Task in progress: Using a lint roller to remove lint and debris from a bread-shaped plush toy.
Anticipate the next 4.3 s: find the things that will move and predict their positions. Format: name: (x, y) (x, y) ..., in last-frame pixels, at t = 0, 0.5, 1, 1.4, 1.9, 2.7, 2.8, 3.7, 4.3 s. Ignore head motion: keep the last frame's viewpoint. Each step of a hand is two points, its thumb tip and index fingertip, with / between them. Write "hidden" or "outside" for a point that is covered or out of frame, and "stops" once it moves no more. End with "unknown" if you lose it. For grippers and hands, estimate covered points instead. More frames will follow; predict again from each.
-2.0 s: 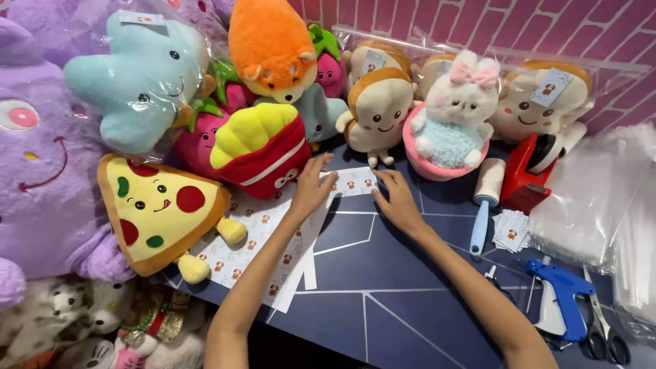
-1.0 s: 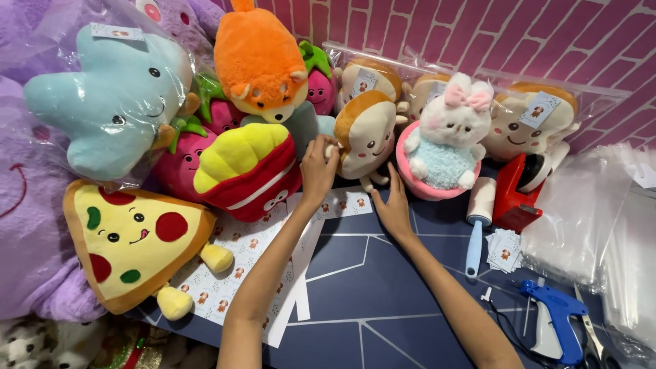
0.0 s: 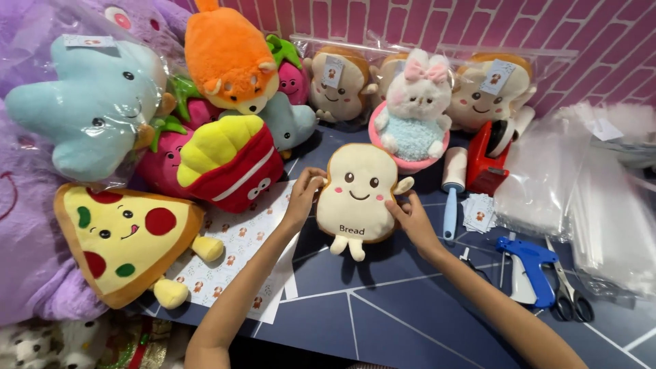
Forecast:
bread-shaped plush toy: (358, 197) (376, 207) (377, 206) (375, 205) (375, 205) (374, 207) (373, 209) (372, 213) (367, 213)
lint roller with blue handle: (453, 188) (453, 188) (453, 183) (465, 198) (406, 205) (396, 215) (404, 208) (397, 219) (415, 202)
left hand: (321, 178)/(326, 175) (351, 202)/(344, 187) (358, 217)/(347, 186) (357, 216)/(337, 186) (376, 247)/(349, 219) (346, 234)/(331, 205) (341, 233)/(330, 204) (334, 228)/(329, 201) (332, 228)/(327, 199)
right hand: (388, 201)/(397, 189) (428, 216)/(426, 217) (444, 208)/(459, 200) (469, 220)/(476, 216) (427, 230)/(425, 216) (418, 242)/(414, 225) (424, 239)/(420, 221) (420, 248)/(413, 230) (432, 233)/(429, 215)

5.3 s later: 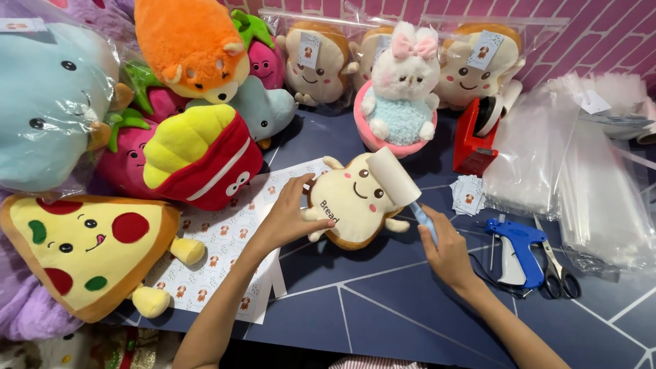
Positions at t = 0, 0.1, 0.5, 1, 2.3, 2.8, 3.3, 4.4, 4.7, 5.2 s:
lint roller with blue handle: (406, 194) (407, 196) (412, 197) (399, 206) (395, 216) (410, 203) (413, 202) (407, 203) (390, 219) (379, 236)
right hand: (421, 224)/(421, 210) (420, 229)/(420, 215) (425, 228)/(426, 212) (420, 236)/(418, 220) (411, 243)/(411, 224) (423, 231)/(425, 214) (422, 234)/(426, 214) (417, 232)/(418, 213) (408, 244)/(404, 224) (401, 254)/(393, 236)

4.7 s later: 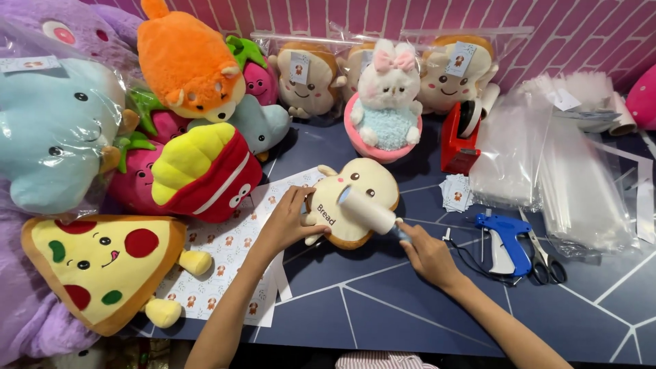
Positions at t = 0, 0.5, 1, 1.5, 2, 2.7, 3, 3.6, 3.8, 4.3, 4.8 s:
lint roller with blue handle: (383, 220) (374, 236) (380, 224) (397, 206) (403, 203) (397, 208) (380, 227) (377, 233) (404, 201) (390, 215) (384, 223)
left hand: (329, 232)/(313, 189) (324, 230)/(312, 189) (323, 232)/(310, 211) stops
right hand: (401, 242)/(396, 224) (395, 252)/(387, 236) (397, 247)/(394, 229) (410, 235)/(410, 219) (415, 232)/(416, 217) (410, 237)/(411, 222) (400, 248)/(395, 231) (401, 252)/(392, 236) (416, 228)/(417, 215) (405, 236)/(400, 220) (401, 245)/(396, 227)

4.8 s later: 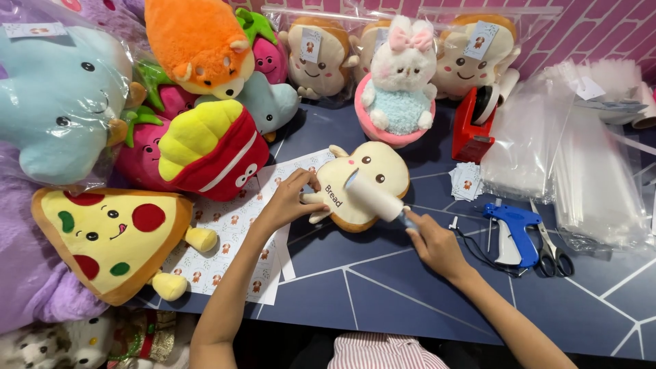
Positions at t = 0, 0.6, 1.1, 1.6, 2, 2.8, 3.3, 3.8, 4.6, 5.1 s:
lint roller with blue handle: (391, 208) (391, 206) (377, 226) (386, 219) (419, 189) (383, 222) (382, 223) (387, 215) (406, 191) (412, 185)
left hand: (328, 210)/(317, 190) (329, 209)/(315, 180) (329, 216)/(312, 163) (336, 223)/(322, 174) (341, 228)/(321, 180) (337, 227)/(323, 174) (335, 223)/(324, 171) (334, 226)/(325, 174) (335, 225)/(329, 174) (338, 225)/(333, 175)
right hand: (407, 231)/(402, 212) (410, 230)/(406, 212) (401, 243)/(393, 228) (410, 237)/(405, 223) (431, 215)/(432, 203) (404, 241)/(400, 225) (403, 241)/(398, 226) (404, 236)/(402, 220) (418, 219)/(417, 203) (424, 213)/(423, 194)

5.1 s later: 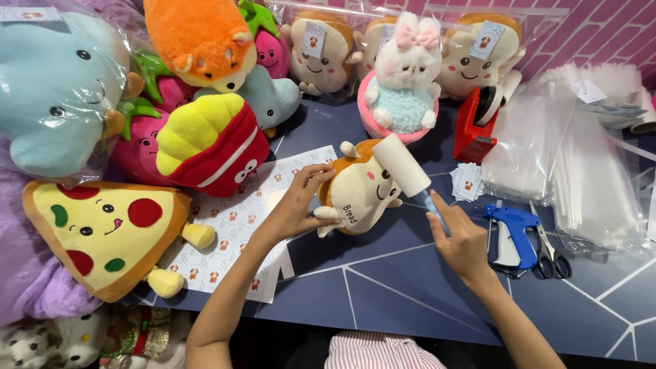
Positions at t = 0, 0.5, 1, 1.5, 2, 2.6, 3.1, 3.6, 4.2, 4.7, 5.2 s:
bread-shaped plush toy: (362, 188) (363, 187) (364, 187) (360, 185) (360, 185) (358, 193) (353, 196) (349, 198) (345, 198) stops
lint roller with blue handle: (417, 186) (399, 194) (389, 206) (389, 205) (395, 201) (413, 187) (413, 189) (411, 195) (401, 199) (401, 203) (407, 196)
left hand: (341, 224)/(338, 173) (344, 224)/(340, 171) (343, 225)/(339, 172) (338, 220)/(331, 171) (335, 214)/(326, 170) (327, 214)/(326, 172) (330, 208)/(319, 175) (328, 210)/(321, 177) (325, 209)/(319, 178) (319, 207)/(311, 178) (318, 205)/(311, 177)
right hand: (429, 213)/(428, 194) (411, 221)/(410, 202) (402, 232)/(399, 213) (402, 234)/(402, 218) (402, 230)/(405, 214) (420, 216)/(423, 200) (421, 217)/(423, 201) (424, 219)/(424, 204) (415, 226)/(416, 213) (412, 232)/(413, 218) (415, 228)/(418, 215)

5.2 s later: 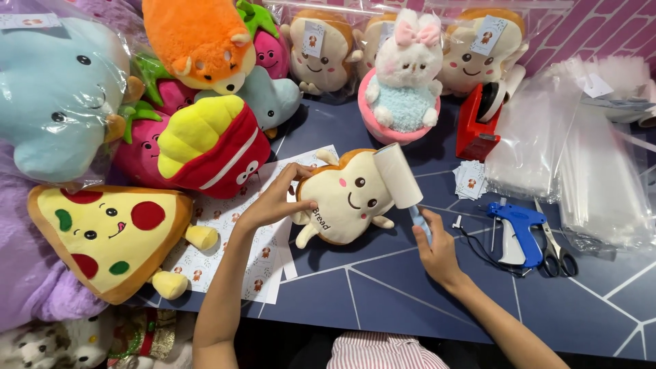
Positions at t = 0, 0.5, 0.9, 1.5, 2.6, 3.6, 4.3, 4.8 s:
lint roller with blue handle: (408, 196) (405, 192) (379, 219) (368, 235) (368, 225) (376, 220) (376, 221) (373, 225)
left hand: (318, 207)/(311, 178) (312, 195)/(307, 167) (322, 189)/(324, 180) (308, 183)/(322, 183) (310, 193)/(321, 182) (313, 189)/(322, 181) stops
right hand: (417, 228)/(419, 215) (416, 222)/(418, 208) (396, 241)/(393, 226) (391, 251)/(385, 238) (390, 245)/(384, 230) (391, 239)/(387, 221) (393, 239)/(389, 222) (391, 243)/(385, 226)

